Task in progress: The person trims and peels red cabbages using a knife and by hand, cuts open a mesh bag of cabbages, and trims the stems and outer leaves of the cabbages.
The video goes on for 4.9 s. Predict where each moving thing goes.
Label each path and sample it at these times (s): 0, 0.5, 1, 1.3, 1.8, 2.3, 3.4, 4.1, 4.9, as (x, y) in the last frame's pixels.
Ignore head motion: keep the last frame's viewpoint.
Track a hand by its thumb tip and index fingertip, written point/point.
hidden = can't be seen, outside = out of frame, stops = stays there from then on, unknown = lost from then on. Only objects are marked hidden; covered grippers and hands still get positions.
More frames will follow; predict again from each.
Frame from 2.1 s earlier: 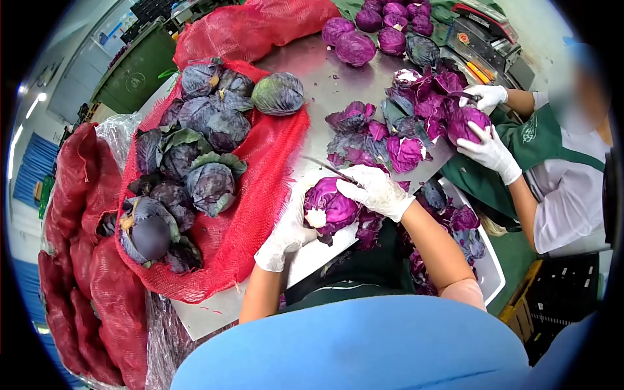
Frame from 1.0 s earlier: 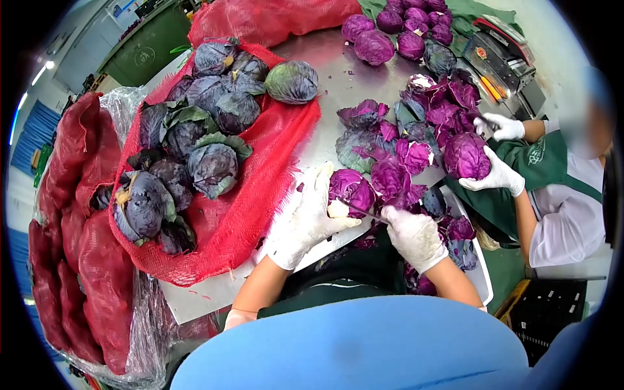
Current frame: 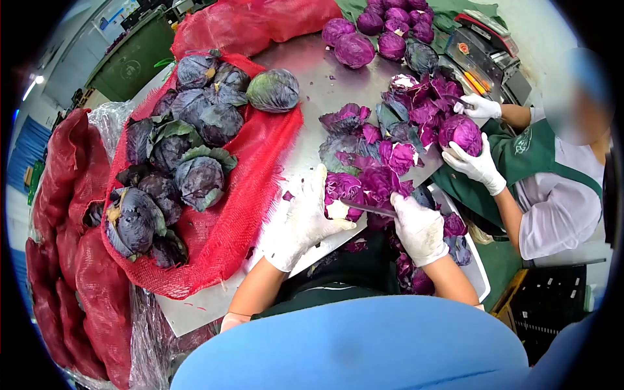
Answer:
peeled red cabbage: (343, 198) (347, 209) (347, 216) (355, 219) (327, 217) (324, 225) (306, 213) (318, 205) (322, 204)
knife: (374, 210) (372, 176) (336, 181) (329, 185) (336, 179) (342, 175) hidden hidden (352, 210)
left hand: (349, 231)/(321, 169) (344, 245)/(332, 176) (340, 246)/(337, 187) (344, 245)/(348, 183) (326, 255)/(315, 186) (332, 255)/(314, 199) (280, 215)/(294, 189) (281, 205)/(316, 194) (334, 234)/(294, 176)
right hand: (405, 208)/(400, 198) (361, 175)/(361, 169) (345, 223)/(341, 175) (360, 207)/(349, 182) (392, 171)/(390, 162) (349, 198)/(345, 192) (315, 228)/(315, 188) (345, 222)/(350, 174) (354, 223)/(353, 188)

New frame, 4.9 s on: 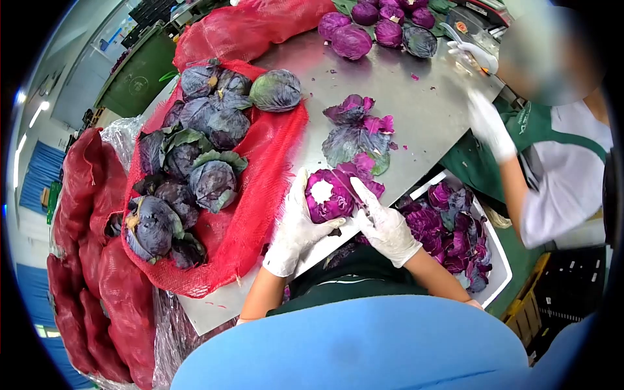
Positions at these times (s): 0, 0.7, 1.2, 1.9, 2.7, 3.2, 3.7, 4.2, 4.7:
peeled red cabbage: (330, 196) (355, 199) (311, 207) (345, 217) (344, 214) (339, 211) (341, 211) stops
knife: (359, 200) (367, 185) (420, 168) (365, 217) (372, 221) (376, 223) (379, 200) (366, 183) (374, 172)
bright magenta cabbage leaf: hidden hidden (396, 176) (412, 166) stops
left hand: (343, 225)/(300, 171) (367, 218)/(338, 177) (330, 235)/(290, 184) (352, 229)/(334, 191) (347, 228)/(334, 189) (344, 232)/(326, 182) (347, 232)/(329, 182) (341, 227)/(333, 188) (331, 229)/(335, 197)
right hand: (362, 213)/(357, 178) (379, 213)/(372, 180) (411, 192)/(412, 169) (368, 225)/(366, 183) (376, 200)/(371, 185) (392, 233)/(383, 226) (368, 206)/(372, 171) (360, 194)/(367, 188) (347, 206)/(351, 188)

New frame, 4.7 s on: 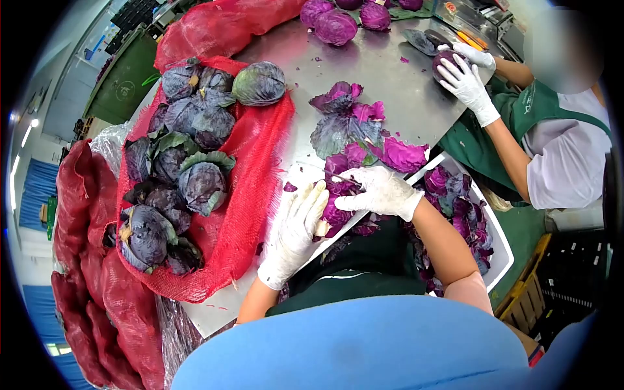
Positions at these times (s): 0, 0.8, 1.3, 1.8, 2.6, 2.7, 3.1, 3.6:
peeled red cabbage: (335, 208) (329, 213) (288, 199) (304, 192) (298, 196) (298, 195) (294, 190) (317, 179)
knife: (366, 163) (378, 143) (351, 150) (318, 159) (379, 145) (377, 155) (370, 146) (355, 141)
left hand: (323, 225)/(325, 193) (325, 236)/(328, 209) (293, 224)/(275, 178) (280, 201)/(284, 169) (257, 196)/(305, 182) (258, 195)/(305, 180) (254, 193)/(305, 177) (321, 222)/(302, 180)
right hand: (338, 202)/(343, 182) (363, 168)/(352, 158) (354, 169)/(345, 149) (313, 195)/(318, 153) (365, 178)/(353, 168) (359, 183)/(351, 154) (340, 185)/(340, 165) (329, 196)/(331, 146)

